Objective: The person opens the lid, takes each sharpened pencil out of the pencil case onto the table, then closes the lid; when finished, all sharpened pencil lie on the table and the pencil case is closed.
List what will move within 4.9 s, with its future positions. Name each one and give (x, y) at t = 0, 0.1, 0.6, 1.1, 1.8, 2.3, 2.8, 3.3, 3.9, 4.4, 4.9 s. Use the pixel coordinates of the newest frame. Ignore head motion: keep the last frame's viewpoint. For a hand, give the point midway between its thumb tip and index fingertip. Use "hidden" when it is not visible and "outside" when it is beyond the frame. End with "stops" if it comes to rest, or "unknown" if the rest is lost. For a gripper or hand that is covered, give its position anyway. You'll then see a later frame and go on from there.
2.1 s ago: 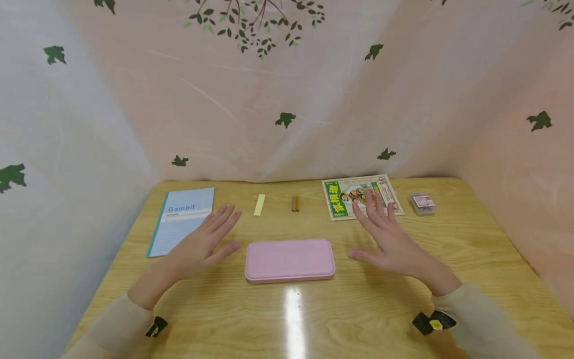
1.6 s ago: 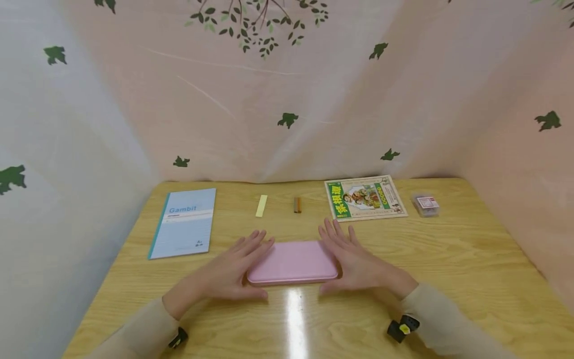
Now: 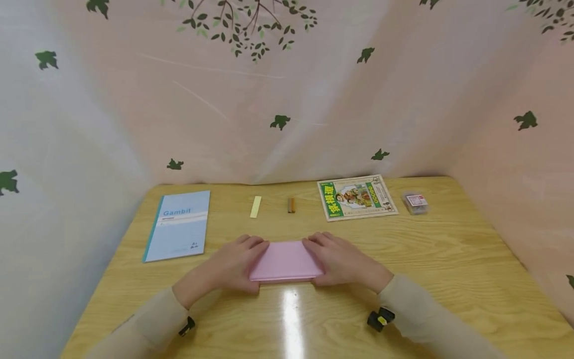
pink pencil case: (287, 261) (287, 261) (287, 261) (288, 261) (287, 261) (286, 260) (287, 257) (288, 248) stops
left hand: (266, 264) (266, 263) (266, 264) (267, 264) (265, 262) (263, 261) (258, 258) (252, 246) stops
right hand: (307, 260) (308, 260) (308, 260) (307, 261) (307, 261) (309, 253) (312, 235) (320, 211) (324, 222) (327, 235) (311, 236)

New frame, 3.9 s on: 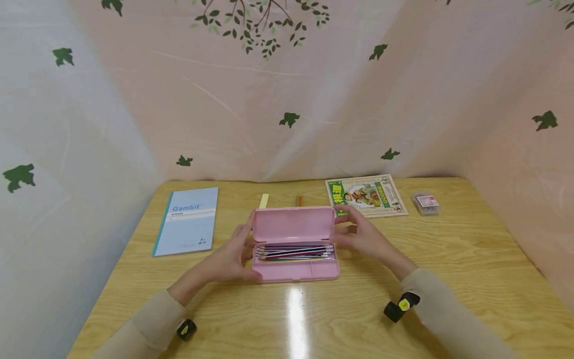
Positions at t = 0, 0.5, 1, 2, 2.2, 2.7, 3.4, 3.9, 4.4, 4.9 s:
right hand: (332, 222) (335, 234) (319, 235) (303, 245) (302, 245) (303, 247) (304, 247) (304, 248) (306, 249) (301, 249)

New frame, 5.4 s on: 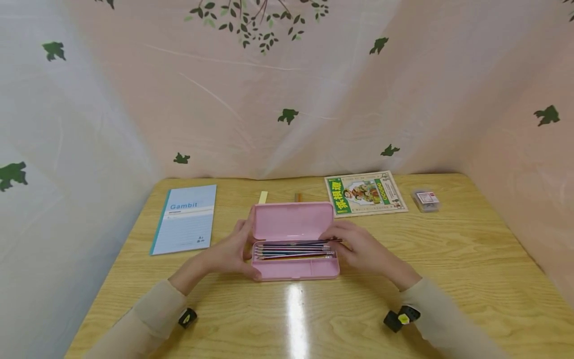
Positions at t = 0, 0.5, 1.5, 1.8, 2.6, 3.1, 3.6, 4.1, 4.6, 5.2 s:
dark blue pencil: (314, 241) (366, 228) (392, 228) stops
right hand: (326, 242) (368, 231) (397, 229) (396, 229) (396, 228) (397, 228) (395, 225) (360, 234) (332, 244) (312, 248)

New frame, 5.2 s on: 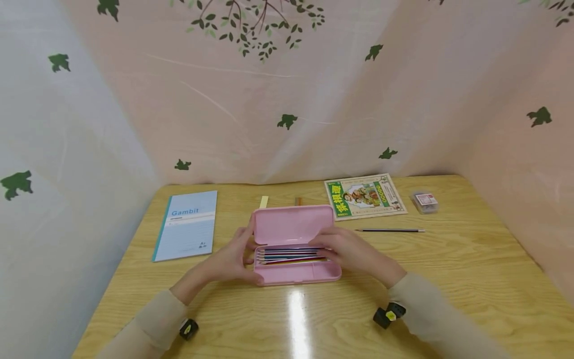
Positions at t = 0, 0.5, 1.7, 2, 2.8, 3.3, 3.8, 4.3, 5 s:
red pencil: hidden hidden (292, 256) (291, 256) (293, 258) (295, 253) (308, 245) (341, 233) (382, 232)
right hand: (314, 250) (308, 254) (308, 257) (308, 257) (309, 257) (309, 254) (323, 246) (359, 237) (392, 234)

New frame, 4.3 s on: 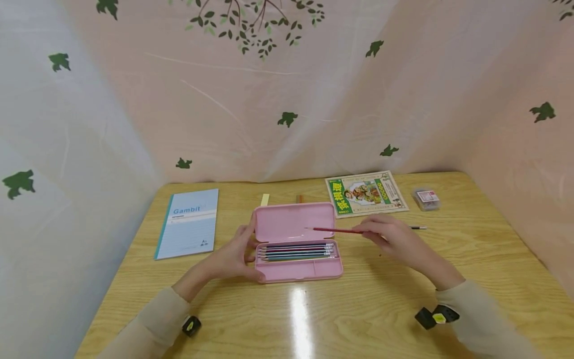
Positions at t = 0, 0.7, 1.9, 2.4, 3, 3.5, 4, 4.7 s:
red pencil: (342, 230) (383, 229) (391, 234) stops
right hand: (360, 234) (393, 231) (405, 235) (405, 236) (403, 235) (382, 230) (346, 243) (313, 254)

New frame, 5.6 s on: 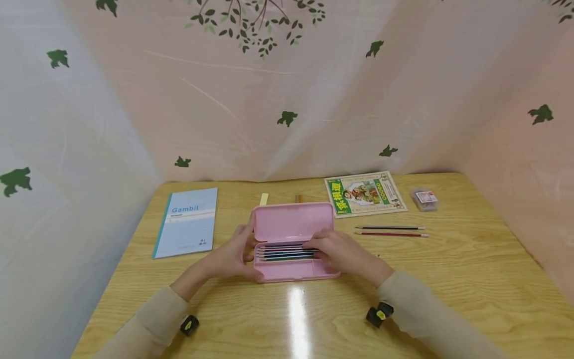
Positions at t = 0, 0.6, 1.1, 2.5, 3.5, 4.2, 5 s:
dark striped pencil: hidden hidden (291, 250) (296, 244) (346, 224) (391, 234) (393, 242)
right hand: (309, 252) (309, 251) (309, 251) (315, 246) (362, 229) (407, 238) (410, 245)

